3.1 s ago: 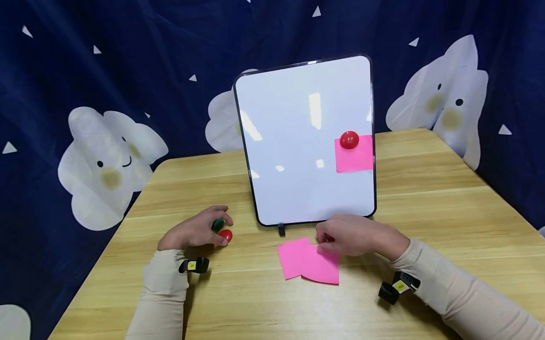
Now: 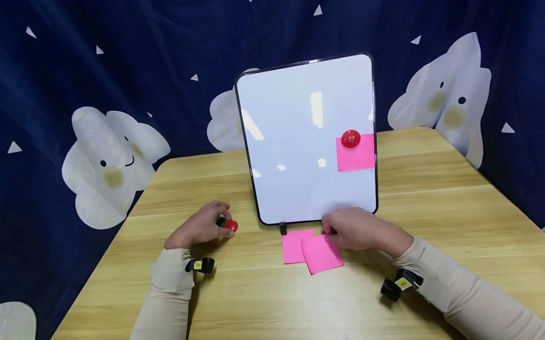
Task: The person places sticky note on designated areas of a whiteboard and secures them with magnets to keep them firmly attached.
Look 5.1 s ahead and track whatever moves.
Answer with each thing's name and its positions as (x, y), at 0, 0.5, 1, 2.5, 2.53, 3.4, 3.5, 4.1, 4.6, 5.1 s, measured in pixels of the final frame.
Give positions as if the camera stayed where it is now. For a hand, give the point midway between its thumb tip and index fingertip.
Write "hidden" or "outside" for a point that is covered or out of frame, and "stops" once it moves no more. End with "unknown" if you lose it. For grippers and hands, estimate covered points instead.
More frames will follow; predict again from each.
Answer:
pink sticky note: (322, 253) (319, 251) (315, 242) (315, 231) (315, 231) (312, 227) (313, 224) (312, 218) (311, 214) (311, 200)
right hand: (329, 239) (324, 236) (322, 230) (322, 221) (322, 221) (320, 216) (320, 215) (319, 209) (319, 204) (320, 192)

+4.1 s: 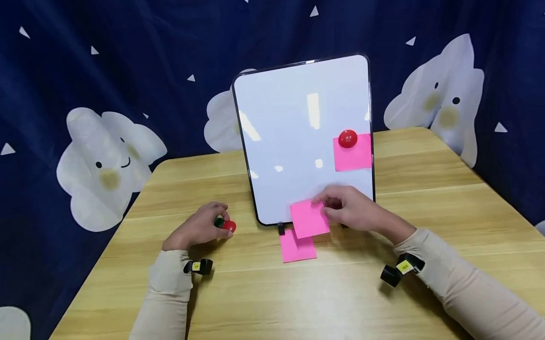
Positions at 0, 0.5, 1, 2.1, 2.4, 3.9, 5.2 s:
pink sticky note: (310, 218) (309, 213) (309, 200) (315, 163) (316, 163) stops
right hand: (317, 209) (317, 204) (318, 192) (326, 158) stops

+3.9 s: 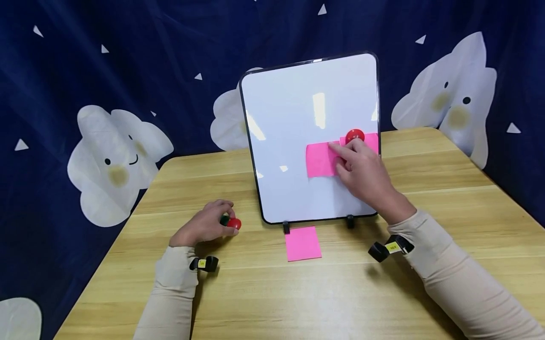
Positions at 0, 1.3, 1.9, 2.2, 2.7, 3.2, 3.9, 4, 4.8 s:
red round magnet: (234, 224) hidden (235, 223) (234, 222) (235, 215) (234, 206) (235, 200) (235, 198) (237, 193)

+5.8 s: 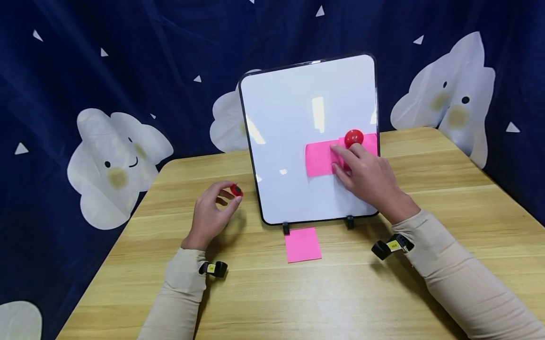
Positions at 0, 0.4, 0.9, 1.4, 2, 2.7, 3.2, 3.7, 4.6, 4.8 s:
red round magnet: (236, 191) (238, 191) (244, 191) (257, 185) (280, 174) (306, 167) (312, 163) (314, 154) (319, 147) (321, 145)
left hand: (236, 191) (239, 192) (242, 193) (256, 187) (281, 177) (308, 168) (313, 162) (316, 154) (321, 145) (324, 144)

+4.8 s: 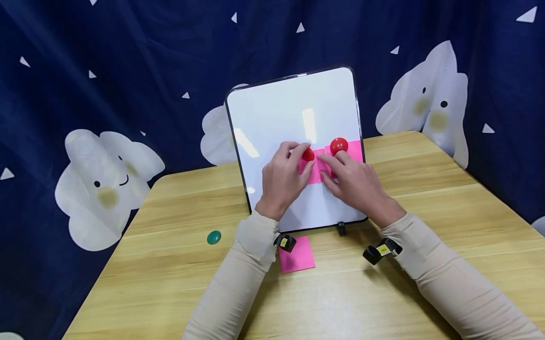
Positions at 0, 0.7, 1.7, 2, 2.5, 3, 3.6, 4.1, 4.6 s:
left hand: (310, 153) (311, 151) (311, 150) (311, 150) (311, 150) (306, 156) (298, 178) (295, 191) (280, 194)
right hand: (320, 167) (319, 168) (319, 168) (319, 168) (319, 168) (319, 168) (316, 177) (310, 184) (303, 198)

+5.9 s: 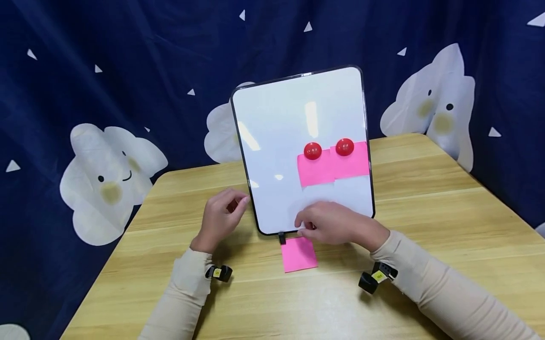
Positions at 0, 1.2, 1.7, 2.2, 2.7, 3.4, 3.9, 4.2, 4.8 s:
pink sticky note: (299, 254) (299, 254) (298, 256) (295, 259) (291, 258) stops
left hand: (245, 200) (228, 215) (227, 221) (222, 222) (220, 226) (221, 229) stops
right hand: (297, 234) (306, 251) (307, 255) (301, 255) (301, 258) stops

